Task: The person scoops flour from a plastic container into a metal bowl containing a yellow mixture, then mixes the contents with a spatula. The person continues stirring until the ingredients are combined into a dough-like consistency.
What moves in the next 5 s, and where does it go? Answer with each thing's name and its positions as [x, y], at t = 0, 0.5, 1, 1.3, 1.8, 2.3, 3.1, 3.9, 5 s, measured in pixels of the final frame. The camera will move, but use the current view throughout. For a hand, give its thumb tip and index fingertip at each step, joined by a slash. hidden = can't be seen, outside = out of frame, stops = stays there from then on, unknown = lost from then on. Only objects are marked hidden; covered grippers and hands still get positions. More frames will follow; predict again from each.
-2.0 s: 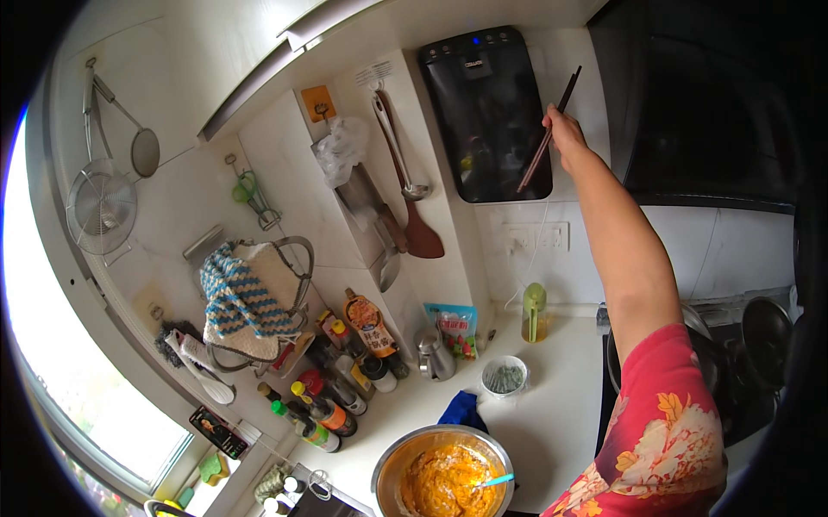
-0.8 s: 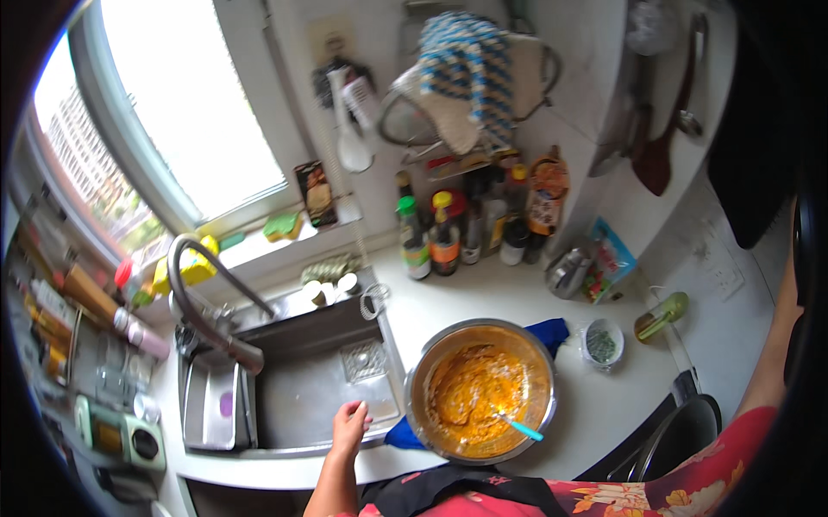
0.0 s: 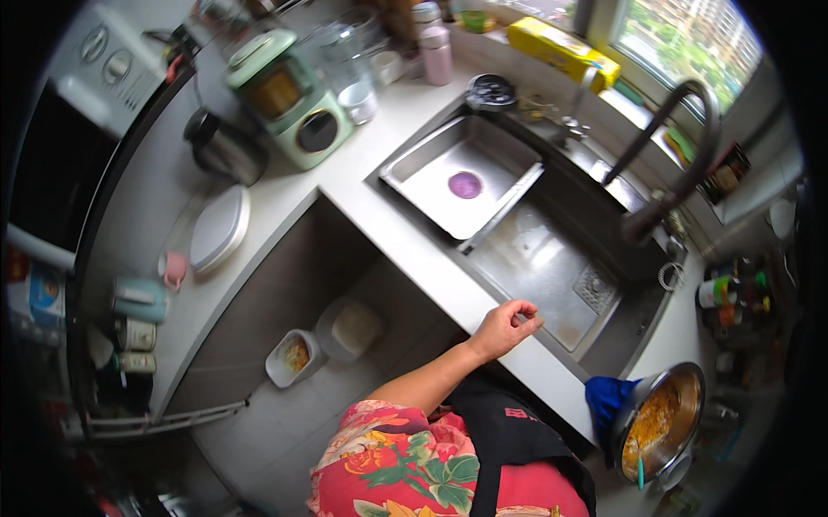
translucent plastic flour container: [349, 328] [349, 328] [349, 328] [349, 328] [352, 323] [357, 332] [310, 370] [562, 307] [552, 320]
clear plastic measuring cup: hidden hidden hidden hidden hidden hidden [343, 371] [343, 371] [534, 335]
left hand: [539, 321]/[535, 313] [380, 424]/[368, 431] [338, 398]/[340, 407] [332, 362]/[332, 368] [320, 343]/[332, 351] [336, 341]/[338, 348] [216, 345]/[227, 338] [499, 258]/[507, 245] [475, 281]/[482, 277]

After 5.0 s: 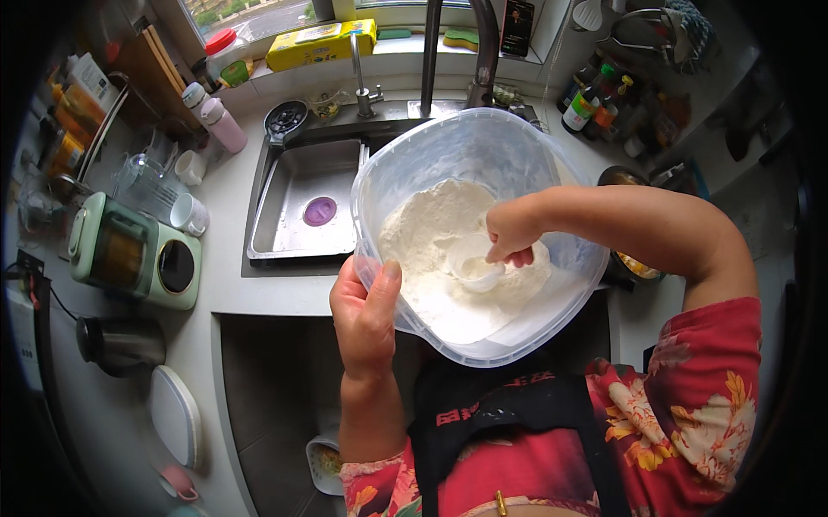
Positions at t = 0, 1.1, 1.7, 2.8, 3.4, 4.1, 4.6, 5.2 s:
translucent plastic flour container: [476, 238] [474, 236] [474, 236] [494, 240] [531, 237] [527, 236] stops
clear plastic measuring cup: [475, 264] [440, 250] [446, 280] [488, 224] [560, 192] [675, 167] [649, 216] [649, 209]
left hand: [391, 262]/[393, 256] [392, 263]/[393, 266] [384, 268]/[389, 249] [414, 284]/[411, 260] [480, 275]/[470, 251] [477, 276]/[464, 249] [469, 277]/[455, 256] [474, 280]/[459, 262]
right hand: [489, 261]/[514, 263] [466, 276]/[469, 273] [468, 300]/[467, 300] [521, 204]/[530, 207] [590, 176]/[596, 182] [683, 159]/[680, 162] [646, 217]/[646, 218] [636, 231]/[636, 233]

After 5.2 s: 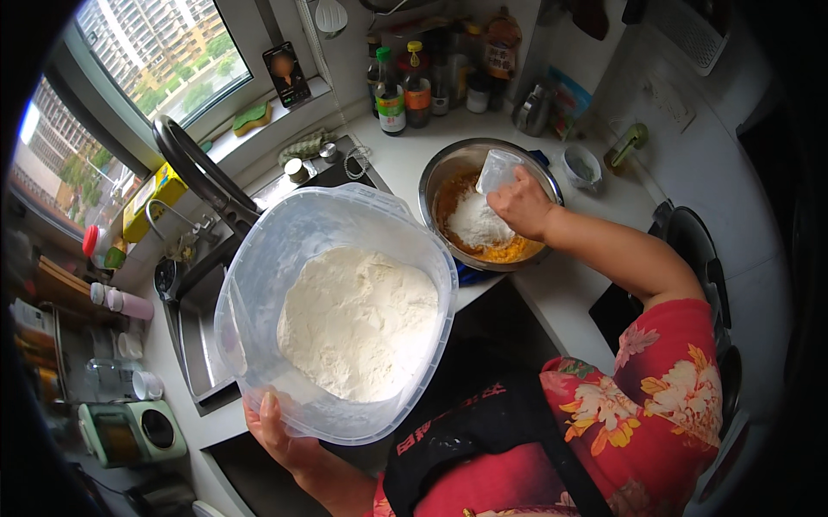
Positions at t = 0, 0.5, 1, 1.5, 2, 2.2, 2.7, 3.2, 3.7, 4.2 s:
translucent plastic flour container: [336, 313] [337, 315] [313, 333] [306, 344] [311, 339] [312, 337] [317, 327] [327, 322] [333, 317] [333, 319]
clear plastic measuring cup: [499, 174] [518, 126] [347, 279] [360, 265] [355, 306] [352, 325] [347, 376] [328, 322] [382, 164] [490, 182]
left hand: [270, 402]/[269, 382] [273, 398]/[269, 370] [276, 388]/[275, 373] [278, 385]/[279, 374] [280, 387]/[283, 369] [276, 387]/[280, 369] [273, 390]/[273, 370] [275, 393]/[273, 373] [271, 402]/[268, 374] [270, 412]/[262, 379]
right hand: [503, 202]/[505, 204] [543, 122]/[547, 128] [369, 292]/[367, 288] [388, 288]/[388, 285] [406, 323]/[406, 324] [404, 346]/[403, 340] [349, 353]/[355, 352] [332, 295]/[340, 299] [408, 114]/[410, 135] [503, 182]/[505, 183]

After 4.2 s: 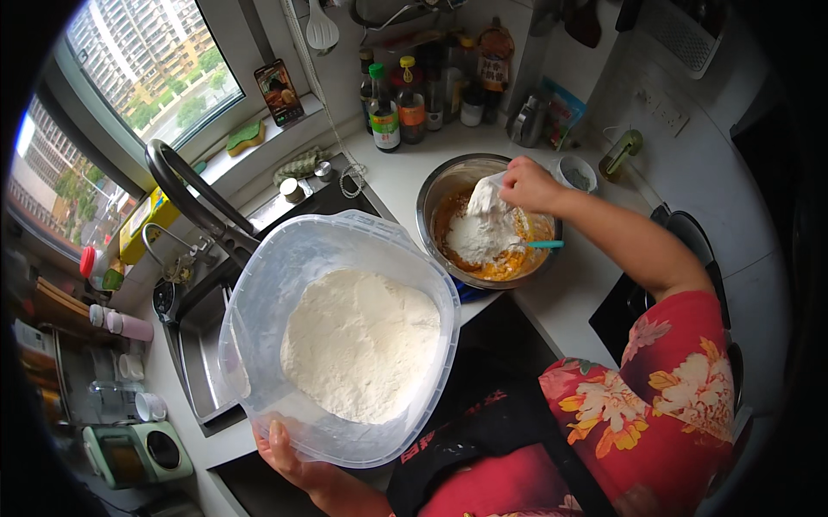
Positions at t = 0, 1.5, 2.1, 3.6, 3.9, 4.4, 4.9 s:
translucent plastic flour container: [340, 339] [327, 344] [311, 358] [341, 338] stops
clear plastic measuring cup: [493, 195] [316, 296] hidden [327, 298] [413, 173] [505, 181] [508, 177]
left hand: [279, 434]/[269, 400] [287, 410]/[285, 387] [287, 402]/[288, 399] [284, 417]/[278, 390] [283, 424]/[278, 397] stops
right hand: [506, 195]/[508, 196] [339, 307]/[347, 297] [359, 345]/[364, 339] [338, 267]/[350, 273] [449, 136]/[444, 147] [510, 199]/[516, 200] [514, 209]/[517, 200]

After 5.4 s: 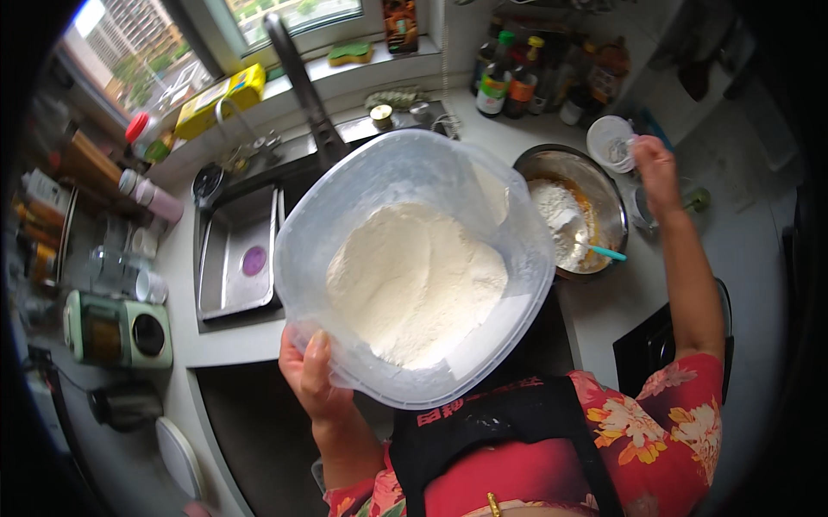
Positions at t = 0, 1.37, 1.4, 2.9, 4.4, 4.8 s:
translucent plastic flour container: [415, 269] [415, 271] [418, 269] outside outside [371, 496]
clear plastic measuring cup: [612, 142] hidden hidden [351, 500] stops
left hand: [318, 343]/[316, 308] [354, 305]/[349, 302] [353, 305]/[348, 304] outside outside outside
right hand: [632, 146]/[630, 152] [485, 138]/[489, 135] [505, 123]/[511, 124] [278, 498]/[286, 494] outside [336, 488]/[349, 476]

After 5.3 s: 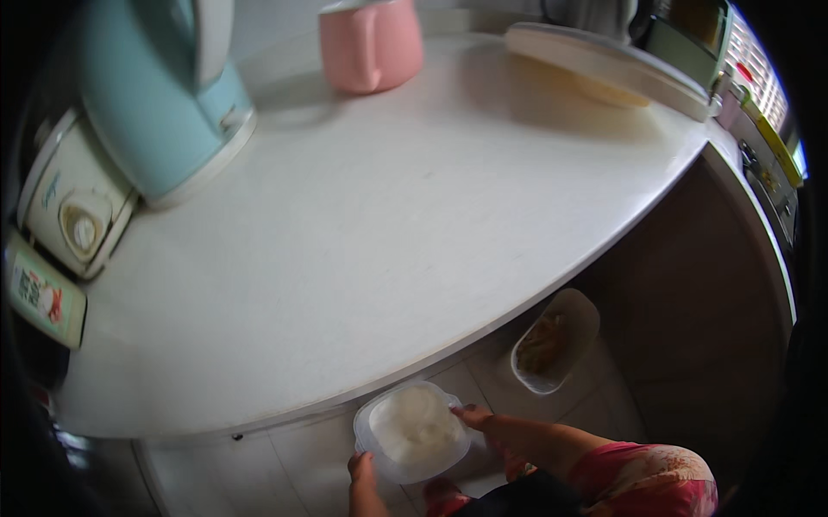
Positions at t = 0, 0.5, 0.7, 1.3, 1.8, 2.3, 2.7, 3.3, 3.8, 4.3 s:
translucent plastic flour container: [413, 432] [387, 428] [387, 428] hidden hidden hidden hidden hidden hidden hidden
left hand: [370, 452]/[369, 453] [447, 515]/[441, 516] [514, 511]/[504, 512] unknown
right hand: [447, 405]/[460, 411] [586, 448]/[581, 470] [714, 429]/[693, 456] unknown

